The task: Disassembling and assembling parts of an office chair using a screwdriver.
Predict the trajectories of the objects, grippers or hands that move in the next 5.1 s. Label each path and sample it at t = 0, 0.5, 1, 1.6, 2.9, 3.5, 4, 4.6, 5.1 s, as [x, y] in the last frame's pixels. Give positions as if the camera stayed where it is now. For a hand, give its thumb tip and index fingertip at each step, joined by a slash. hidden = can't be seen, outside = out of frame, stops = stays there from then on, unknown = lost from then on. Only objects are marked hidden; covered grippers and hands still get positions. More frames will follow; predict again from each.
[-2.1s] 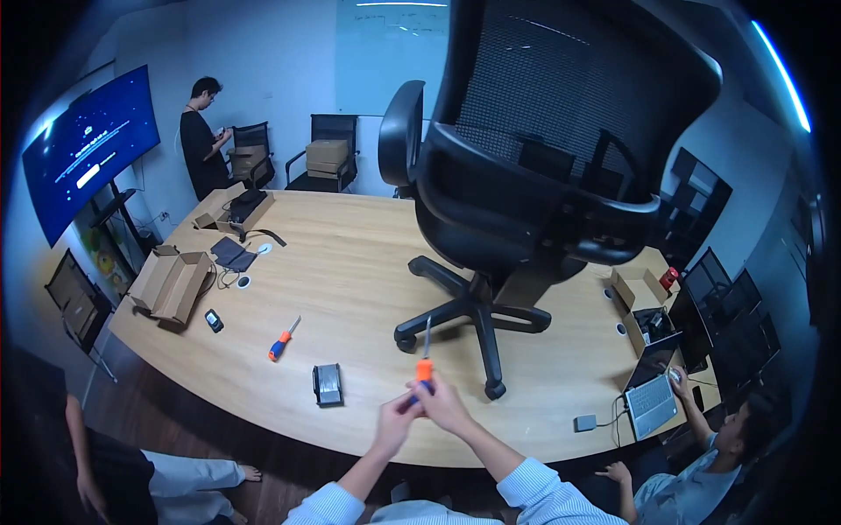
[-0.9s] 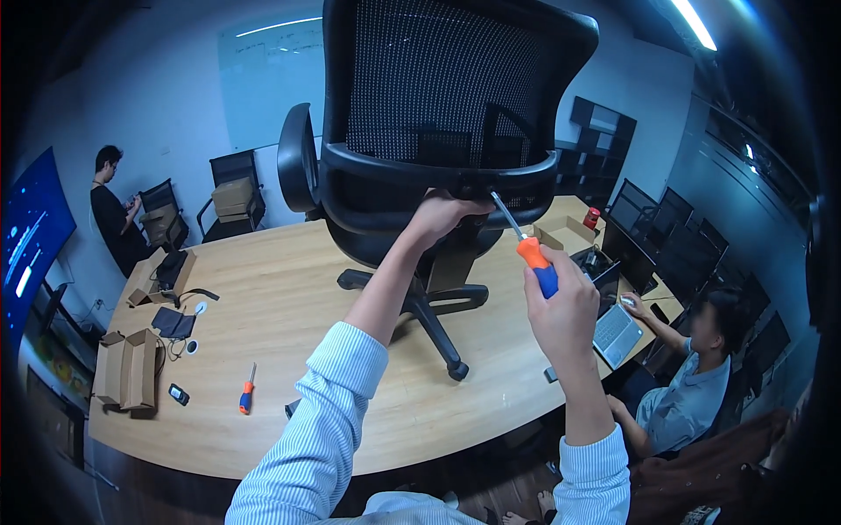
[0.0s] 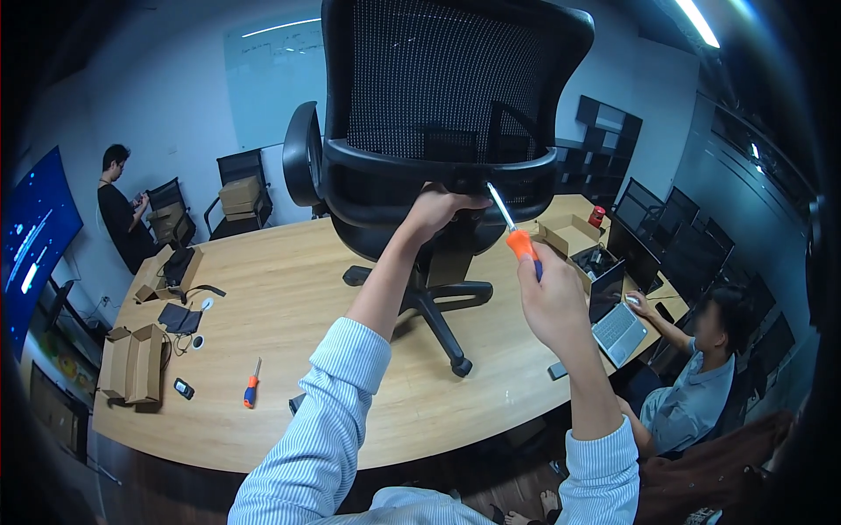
left hand: [485, 203]/[482, 197] [485, 201]/[485, 192] [484, 203]/[484, 195] [475, 197]/[462, 191] [493, 200]/[509, 207] [497, 200]/[512, 203] [499, 197]/[513, 197] [503, 202]/[515, 205] [504, 204]/[520, 210]
right hand: [525, 259]/[527, 254] [529, 256]/[533, 239] [529, 256]/[532, 240] [533, 252]/[542, 229] [507, 283]/[504, 255] [541, 274]/[544, 234] [542, 258]/[555, 238] [539, 264]/[561, 239] [545, 268]/[544, 243]

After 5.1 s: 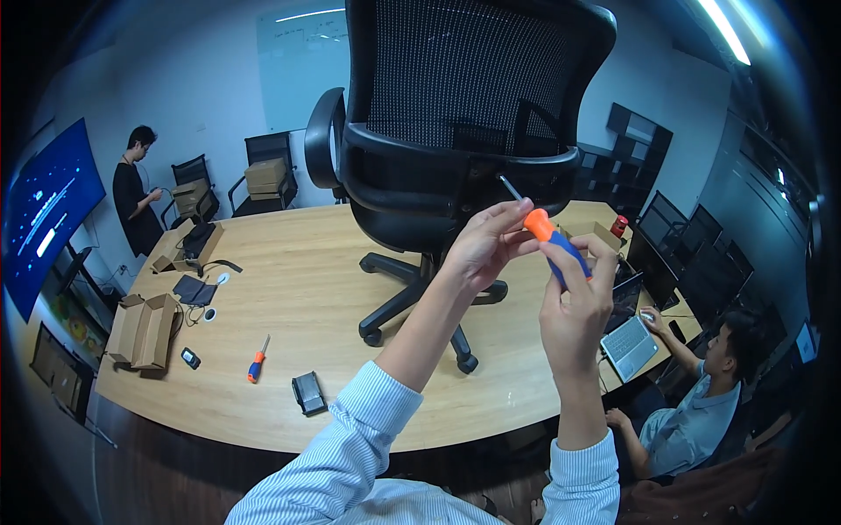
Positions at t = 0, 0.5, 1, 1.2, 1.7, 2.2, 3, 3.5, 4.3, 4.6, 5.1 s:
left hand: [518, 199]/[535, 207] [502, 182]/[520, 190] [497, 172]/[507, 179] [497, 170]/[509, 179] [498, 168]/[514, 174] stops
right hand: [553, 266]/[554, 240] [551, 263]/[566, 241] [550, 259]/[572, 231] [548, 260]/[571, 235] [547, 255]/[572, 230] [548, 269]/[555, 239] [548, 261]/[559, 234] [559, 251]/[583, 224] [548, 263]/[571, 238] [541, 272]/[546, 240] [553, 263]/[571, 236]

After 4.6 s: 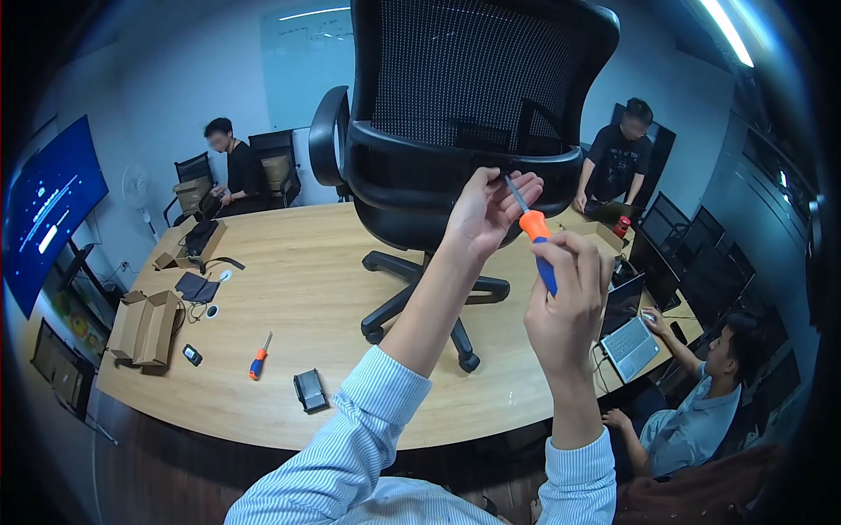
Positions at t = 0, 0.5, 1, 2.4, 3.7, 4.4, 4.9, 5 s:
right hand: [544, 270]/[549, 238] [555, 261]/[574, 234] [543, 263]/[563, 237] [544, 268]/[565, 245] [555, 255]/[570, 229] [548, 267]/[565, 243] [556, 269]/[555, 248] [556, 270]/[551, 251]

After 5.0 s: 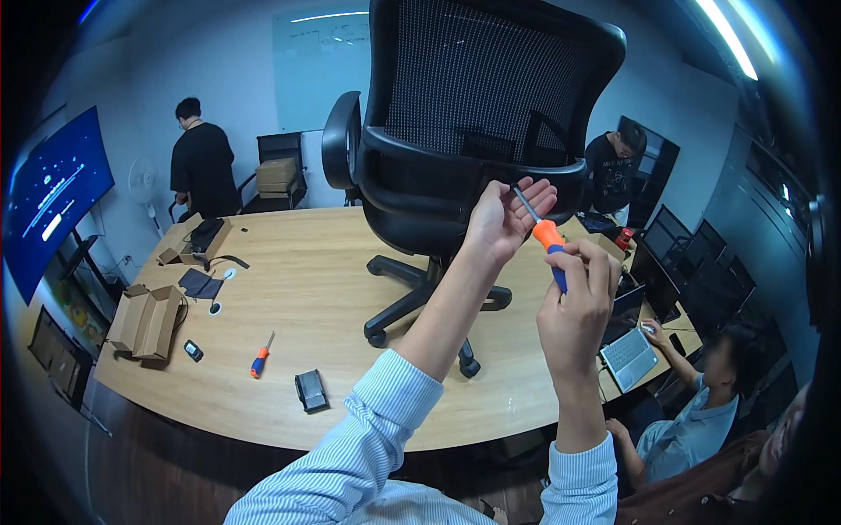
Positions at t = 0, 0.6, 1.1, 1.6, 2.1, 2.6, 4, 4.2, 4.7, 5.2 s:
orange and blue screwdriver: [545, 234] [550, 258] [421, 287] [322, 362] [315, 382] [321, 379] [517, 244] [514, 231] [512, 217] [509, 223]
small black screw: [511, 185] [505, 203] [361, 248] [291, 357] [271, 393] [268, 395] [254, 384] stops
left hand: [507, 183]/[532, 179] [509, 194]/[528, 197] [372, 240]/[385, 237] [268, 349]/[270, 351] [270, 394]/[269, 395] [266, 394]/[260, 396] [499, 196]/[488, 186] [499, 196]/[498, 186] [492, 194]/[487, 190] [505, 189]/[521, 204]
right hand: [559, 277]/[554, 258] [558, 280]/[576, 263] [429, 309]/[437, 288] [331, 371]/[333, 361] [321, 390]/[323, 382] [329, 385]/[331, 378] [522, 263]/[528, 250] [513, 255]/[525, 231] [528, 247]/[526, 228] [500, 258]/[532, 231]

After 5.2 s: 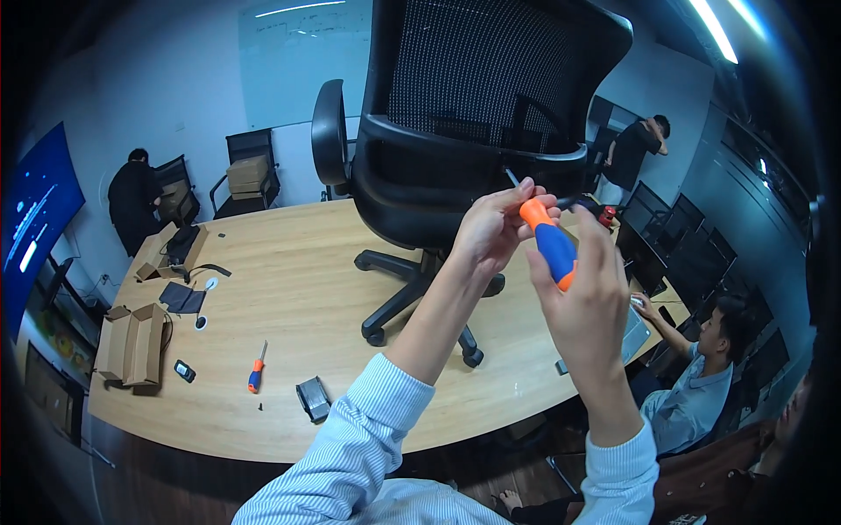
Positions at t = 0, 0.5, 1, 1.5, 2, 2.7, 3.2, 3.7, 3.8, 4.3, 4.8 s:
left hand: [525, 179]/[540, 194] [520, 185]/[537, 199] [522, 181]/[541, 191] [521, 181]/[536, 187] [523, 181]/[535, 190] [522, 182]/[533, 189] [510, 176]/[524, 184] [506, 171]/[520, 177] [501, 169]/[514, 175] [504, 168]/[516, 171] [515, 179]/[526, 179]
right hand: [534, 253]/[567, 224] [535, 280]/[535, 252] [556, 257]/[569, 241] [563, 246]/[584, 230] [554, 253]/[578, 221] [557, 251]/[579, 227] [548, 267]/[552, 236] [554, 245]/[573, 230] [559, 248]/[574, 230] [564, 241]/[591, 218] [557, 246]/[577, 225]

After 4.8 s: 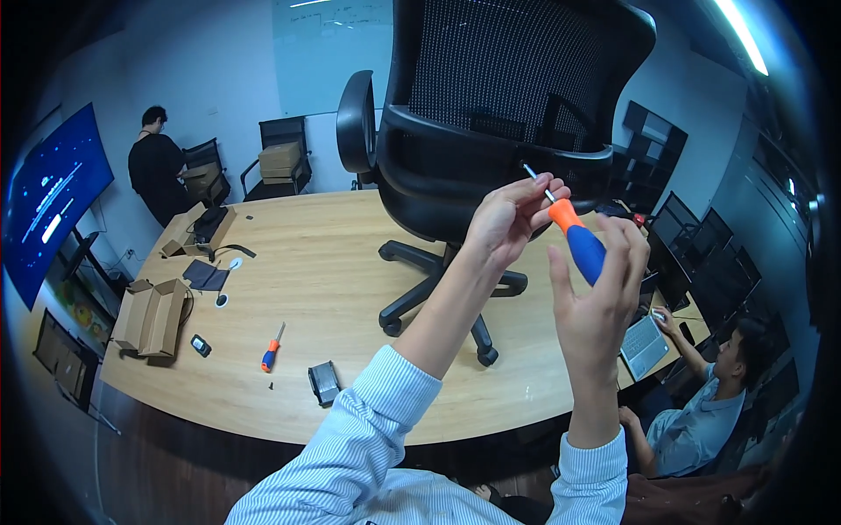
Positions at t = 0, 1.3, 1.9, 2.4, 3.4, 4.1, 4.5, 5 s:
orange and blue screwdriver: [564, 215] [555, 214] [555, 211] [566, 212] [558, 217] [561, 222] [565, 229] [556, 231]
left hand: [535, 176]/[547, 176] [520, 153]/[539, 164] [516, 155]/[537, 161] [515, 160]/[535, 157] [517, 156]/[538, 163] [520, 156]/[543, 161] [527, 164]/[548, 167] [508, 146]/[529, 153]
right hand: [571, 245]/[592, 225] [566, 255]/[576, 229] [556, 263]/[564, 230] [586, 247]/[603, 232] [567, 255]/[576, 226] [566, 250]/[581, 235] [576, 252]/[587, 237] [566, 259]/[578, 237]

